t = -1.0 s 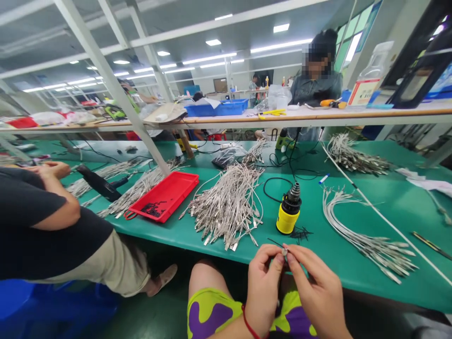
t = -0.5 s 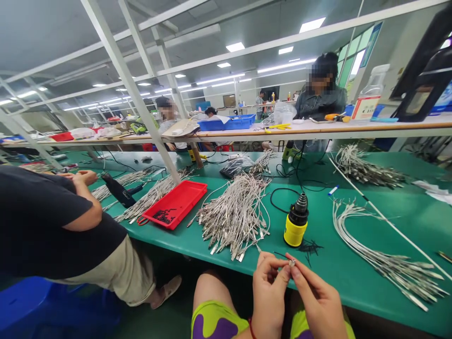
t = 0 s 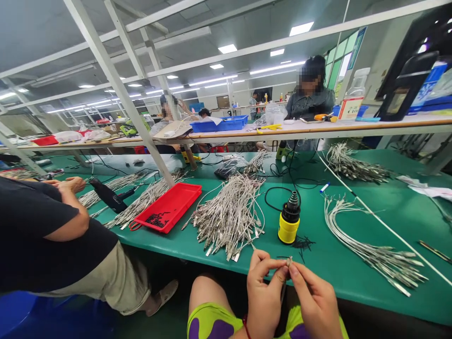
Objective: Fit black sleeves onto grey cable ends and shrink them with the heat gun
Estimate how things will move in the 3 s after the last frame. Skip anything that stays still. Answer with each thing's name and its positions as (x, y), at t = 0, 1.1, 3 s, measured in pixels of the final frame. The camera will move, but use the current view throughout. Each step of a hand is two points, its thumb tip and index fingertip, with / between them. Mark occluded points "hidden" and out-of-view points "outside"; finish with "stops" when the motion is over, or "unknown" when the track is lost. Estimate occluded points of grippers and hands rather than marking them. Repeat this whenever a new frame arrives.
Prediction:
grey braided cable: (286, 280) (296, 306) (318, 251)
right hand: (289, 272)/(282, 262) (294, 273)/(292, 297) (331, 204)/(323, 207)

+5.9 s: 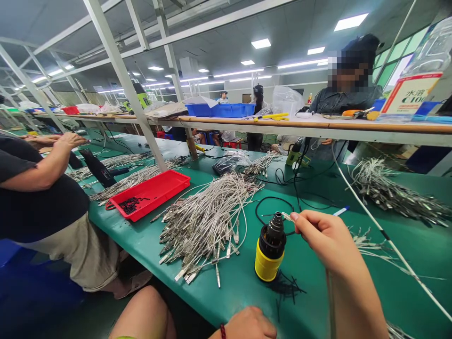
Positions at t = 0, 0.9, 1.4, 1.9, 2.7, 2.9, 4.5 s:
grey braided cable: (329, 287) (335, 294) (336, 298) (338, 302) (341, 302) (342, 302) (257, 308)
right hand: (291, 214)/(302, 236) (297, 213)/(308, 235) (299, 213)/(307, 233) (301, 212)/(308, 232) (307, 213)/(313, 231) (308, 213)/(314, 231) unknown

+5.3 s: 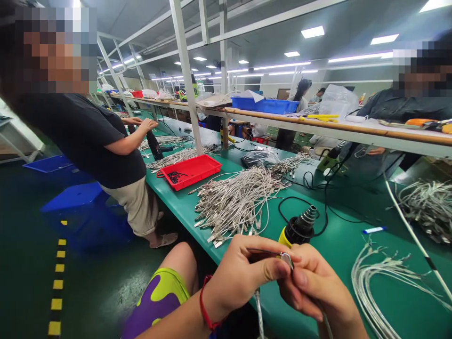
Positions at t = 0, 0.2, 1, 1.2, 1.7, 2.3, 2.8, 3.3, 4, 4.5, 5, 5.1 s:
grey braided cable: (325, 320) (283, 263) (286, 324) (297, 298) (305, 303) (306, 303) (307, 303) (309, 302) (313, 299) (320, 294) (291, 282) (285, 285)
left hand: (299, 271)/(299, 263) (271, 255)/(278, 252) (262, 326)/(245, 309) (265, 289)/(255, 283) (262, 285)/(261, 283) (261, 284)/(262, 282) (261, 284)/(262, 282) (262, 284)/(262, 282) (261, 284)/(261, 281) (261, 287)/(259, 285) (249, 334)/(262, 314) (244, 304)/(258, 289)
right hand: (293, 273)/(290, 313) (286, 280)/(283, 294) (305, 259)/(314, 286) (305, 244)/(309, 265) (305, 227)/(313, 251) (304, 226)/(315, 250) (305, 225)/(312, 248) (307, 223)/(316, 246) (312, 218)/(322, 241) unknown

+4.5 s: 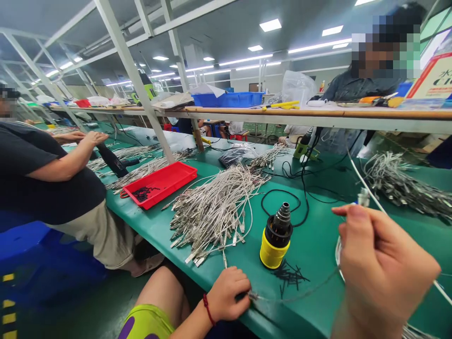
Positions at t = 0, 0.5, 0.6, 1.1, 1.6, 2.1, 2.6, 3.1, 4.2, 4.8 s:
grey braided cable: (309, 291) (256, 331) (249, 337) (209, 301) (209, 306) (210, 298) (208, 292) (206, 290) outside outside
left hand: (249, 300)/(247, 299) outside outside/(230, 328) (197, 326)/(211, 302) (194, 322)/(201, 306) (194, 310)/(205, 288) (195, 276)/(205, 269) (196, 277)/(203, 274) outside (216, 329)/(217, 332)

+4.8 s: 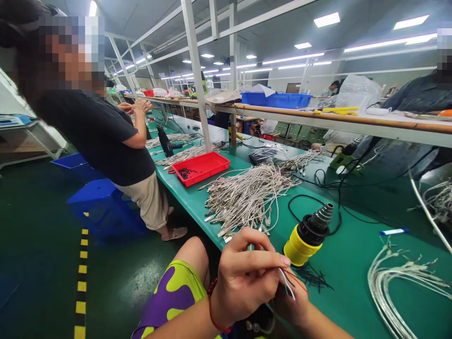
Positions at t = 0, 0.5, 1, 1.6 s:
grey braided cable: (270, 307) (272, 250) stops
left hand: (282, 268)/(290, 265) (265, 245)/(263, 231) (261, 247)/(260, 244) (258, 244)/(259, 235)
right hand: (274, 269)/(260, 280) (278, 250)/(280, 282) stops

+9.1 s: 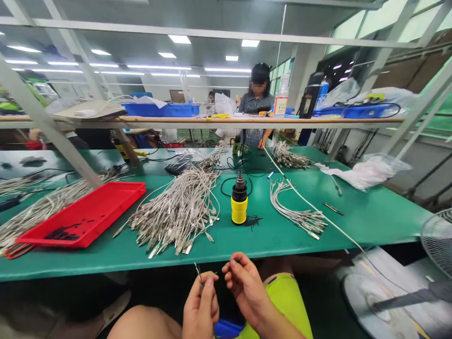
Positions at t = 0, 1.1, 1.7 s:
grey braided cable: (203, 289) outside outside
black heat-shrink sleeve: (227, 265) (218, 289) (220, 288)
left hand: (212, 277)/(217, 279) (211, 290)/(216, 297) (213, 291)/(219, 297)
right hand: (232, 261)/(232, 260) (224, 283)/(226, 285) (226, 283)/(227, 284)

